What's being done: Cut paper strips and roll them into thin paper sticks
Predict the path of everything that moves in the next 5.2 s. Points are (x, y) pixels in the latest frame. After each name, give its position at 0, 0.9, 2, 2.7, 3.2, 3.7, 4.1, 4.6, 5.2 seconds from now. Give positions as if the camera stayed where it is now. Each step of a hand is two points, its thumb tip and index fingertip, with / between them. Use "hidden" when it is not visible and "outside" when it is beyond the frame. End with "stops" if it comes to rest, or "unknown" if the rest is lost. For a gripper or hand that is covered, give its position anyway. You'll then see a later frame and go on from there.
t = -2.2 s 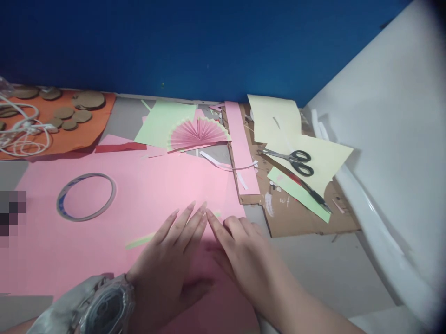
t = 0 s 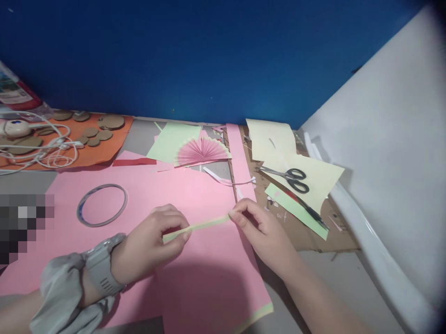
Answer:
pink paper sheet with yellow-green edges: (210, 276) (219, 272) (211, 252) (210, 263) (199, 296) (211, 295) (212, 287) (208, 282) (210, 282)
left hand: (190, 232)/(186, 243) (192, 231)/(197, 220) (151, 192)/(173, 204) unknown
right hand: (234, 210)/(236, 222) (241, 206)/(243, 218) (253, 196)/(251, 207) (246, 203)/(249, 218) (222, 231)/(219, 237) (232, 221)/(225, 222) (233, 218)/(223, 215) (231, 219)/(224, 219) (232, 227)/(225, 226)

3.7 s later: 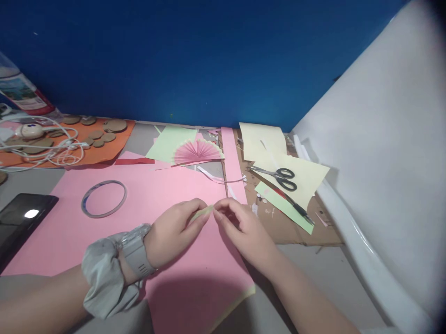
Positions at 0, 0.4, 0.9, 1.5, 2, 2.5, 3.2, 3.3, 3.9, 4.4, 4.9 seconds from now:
pink paper sheet with yellow-green edges: (197, 273) (198, 266) (195, 263) (196, 262) (194, 258) (195, 261) (183, 266) (182, 266) (182, 267) (184, 275) (174, 286)
left hand: (210, 212)/(211, 219) (210, 211)/(209, 222) (210, 214)/(207, 225) (208, 219)/(211, 220) (203, 223)/(206, 222) (205, 221)/(214, 219) (207, 216)/(206, 227) (206, 215)/(207, 227) (207, 218)/(208, 231) (219, 283)/(230, 259) (189, 293)/(196, 270)
right hand: (218, 211)/(213, 213) (219, 208)/(211, 206) (218, 210)/(212, 210) (218, 216)/(212, 215) (217, 223)/(215, 227) (223, 223)/(215, 217) (221, 222)/(205, 213) (221, 224)/(205, 213) (222, 227)/(205, 217) (234, 222)/(223, 219) (226, 226)/(217, 226)

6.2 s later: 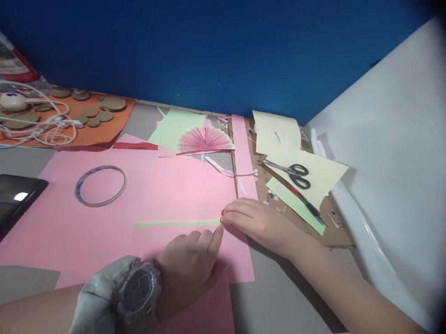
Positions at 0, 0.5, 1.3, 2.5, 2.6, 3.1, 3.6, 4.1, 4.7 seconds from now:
pink paper sheet with yellow-green edges: (178, 283) (178, 285) (178, 289) (179, 288) (178, 288) (181, 297) (185, 300) (185, 296) (186, 296)
left hand: (218, 259)/(220, 229) (217, 258)/(220, 229) (216, 257)/(221, 228) (216, 258)/(223, 245) (216, 259)/(219, 258) (211, 237)/(208, 252) (215, 238)/(210, 255) (212, 236)/(210, 254) (210, 233)/(205, 252)
right hand: (231, 222)/(223, 223) (231, 221)/(222, 222) (229, 221)/(223, 224) (226, 218)/(227, 220) (225, 222)/(226, 224) (219, 233)/(217, 237) (224, 254)/(218, 250) (221, 250)/(222, 251) (224, 251)/(227, 259)

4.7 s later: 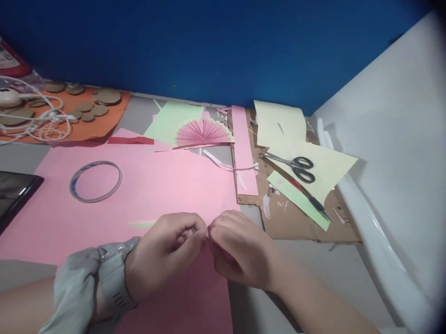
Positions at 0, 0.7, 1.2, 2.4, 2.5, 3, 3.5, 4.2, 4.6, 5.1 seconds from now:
left hand: (205, 229)/(199, 248) (209, 233)/(204, 256) (211, 238)/(207, 259) (195, 248)/(205, 251) (194, 250)/(205, 251) (197, 241)/(204, 247) (205, 234)/(205, 243) (200, 241)/(206, 248) stops
right hand: (220, 247)/(223, 255) (219, 239)/(218, 249) (220, 246)/(217, 245) (221, 243)/(228, 254) (220, 241)/(225, 252) (219, 241)/(223, 250) (217, 237)/(221, 248) (225, 241)/(227, 246) stops

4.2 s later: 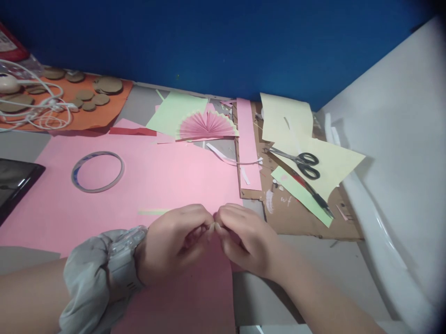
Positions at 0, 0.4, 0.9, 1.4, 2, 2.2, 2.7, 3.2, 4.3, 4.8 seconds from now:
left hand: (203, 234)/(210, 241) (202, 232)/(208, 239) (203, 232)/(210, 239) (201, 231)/(207, 237) (211, 226)/(211, 235) stops
right hand: (228, 234)/(231, 239) (228, 232)/(231, 238) (227, 232)/(230, 238) (225, 231)/(229, 237) (222, 228)/(228, 238) (219, 226)/(227, 238) (220, 228)/(230, 238) (222, 232)/(229, 240) (220, 229)/(227, 240) (221, 228)/(227, 239)

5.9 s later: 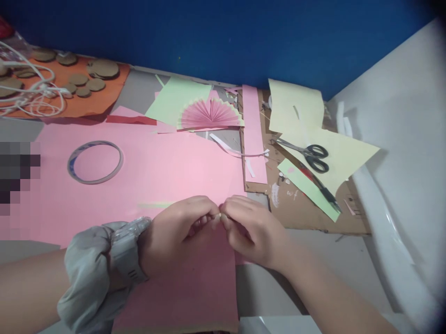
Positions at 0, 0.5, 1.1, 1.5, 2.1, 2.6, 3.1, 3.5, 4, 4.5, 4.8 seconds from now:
right hand: (236, 225)/(239, 232) (231, 221)/(239, 229) (234, 225)/(240, 228) (236, 224)/(239, 228) (236, 225)/(239, 229) (234, 225)/(239, 230) (232, 224)/(238, 231) (230, 222)/(243, 232) (228, 221)/(237, 231) stops

